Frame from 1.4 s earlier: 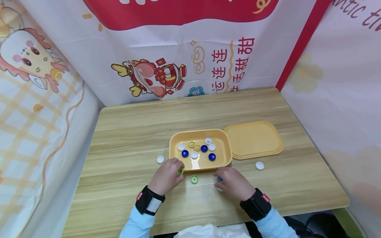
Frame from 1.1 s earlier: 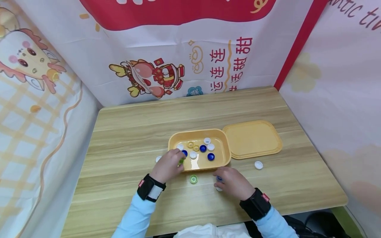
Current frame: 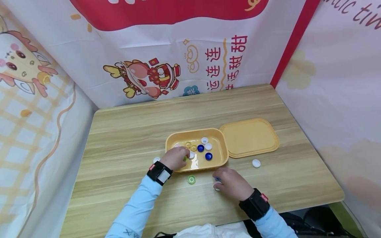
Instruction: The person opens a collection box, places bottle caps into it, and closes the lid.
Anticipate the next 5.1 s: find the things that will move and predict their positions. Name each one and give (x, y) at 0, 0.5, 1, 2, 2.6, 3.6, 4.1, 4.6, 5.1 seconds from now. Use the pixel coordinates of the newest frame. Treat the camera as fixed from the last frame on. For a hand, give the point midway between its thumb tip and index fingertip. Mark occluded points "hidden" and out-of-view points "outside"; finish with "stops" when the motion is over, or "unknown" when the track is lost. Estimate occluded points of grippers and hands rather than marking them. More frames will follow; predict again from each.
white bottle cap: (217, 188) (217, 188) (217, 188) (217, 188) (216, 183) (212, 183) (213, 183) (214, 181) hidden
left hand: (183, 160) (184, 162) (183, 162) (170, 157) (156, 170) (158, 179) stops
right hand: (210, 182) (211, 182) (211, 182) (210, 182) (208, 184) (207, 185) (208, 185) (209, 182) (202, 163)

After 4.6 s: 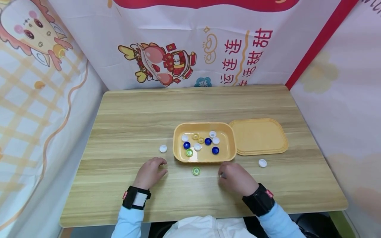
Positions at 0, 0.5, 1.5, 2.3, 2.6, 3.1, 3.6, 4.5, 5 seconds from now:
white bottle cap: (221, 176) hidden hidden hidden hidden hidden hidden (206, 147) (206, 147)
right hand: (216, 177) (212, 157) (202, 148) (200, 149) (199, 148) (197, 147) (196, 146) (203, 141) (216, 151)

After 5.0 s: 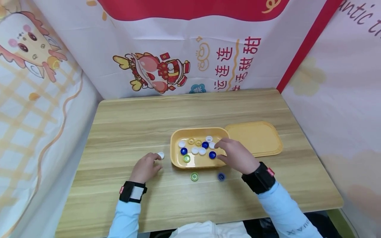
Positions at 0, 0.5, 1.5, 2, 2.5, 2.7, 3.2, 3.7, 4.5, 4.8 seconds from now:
white bottle cap: (161, 155) (161, 157) (163, 156) (163, 148) (180, 140) (189, 143) (200, 154) (202, 157) stops
left hand: (159, 163) (162, 157) (163, 157) (163, 148) (180, 141) (189, 144) (199, 154) (200, 158) stops
right hand: (212, 154) (225, 163) (233, 174) stops

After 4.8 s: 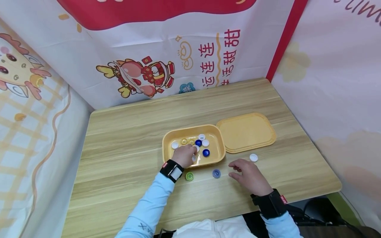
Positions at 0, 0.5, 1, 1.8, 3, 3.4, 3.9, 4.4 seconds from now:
blue bottle cap: (216, 174) (216, 174) (214, 173) (212, 174) (205, 154) (197, 150) hidden hidden
left hand: (191, 158) (186, 157) (174, 163) (165, 177) (166, 181) (164, 183) stops
right hand: (225, 170) (220, 172) (211, 174) (208, 175) (200, 158) (194, 154) (193, 156) (190, 154)

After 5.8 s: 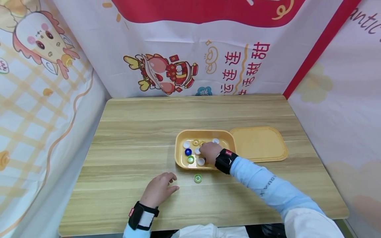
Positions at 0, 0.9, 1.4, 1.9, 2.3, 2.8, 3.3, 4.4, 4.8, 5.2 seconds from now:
white bottle cap: (265, 168) (265, 168) (265, 168) (265, 168) (265, 167) (263, 167) (265, 162) (212, 140) hidden hidden
left hand: (175, 183) (184, 182) (196, 180) (199, 181) stops
right hand: (202, 157) (223, 150) (246, 155) (261, 164) (259, 168) (258, 168) (259, 162) (209, 144) (196, 150) (194, 157)

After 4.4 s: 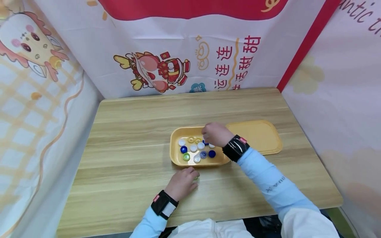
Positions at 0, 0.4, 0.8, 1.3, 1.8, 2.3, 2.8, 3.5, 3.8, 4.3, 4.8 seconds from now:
white bottle cap: (205, 137) hidden hidden hidden hidden (191, 144) stops
green bottle cap: (196, 177) (196, 177) (196, 177) (196, 177) (196, 177) (196, 177) (196, 177) (197, 176) (198, 177) (204, 176) (210, 155)
left hand: (196, 180) (195, 181) (194, 181) (193, 180) (193, 180) (193, 179) (195, 179) (195, 176) (197, 178) (204, 176) (210, 156)
right hand: (202, 141) (190, 147) (189, 154) (186, 151) (186, 151) (194, 143) (209, 147) (227, 158) (229, 160) (232, 162) (235, 163)

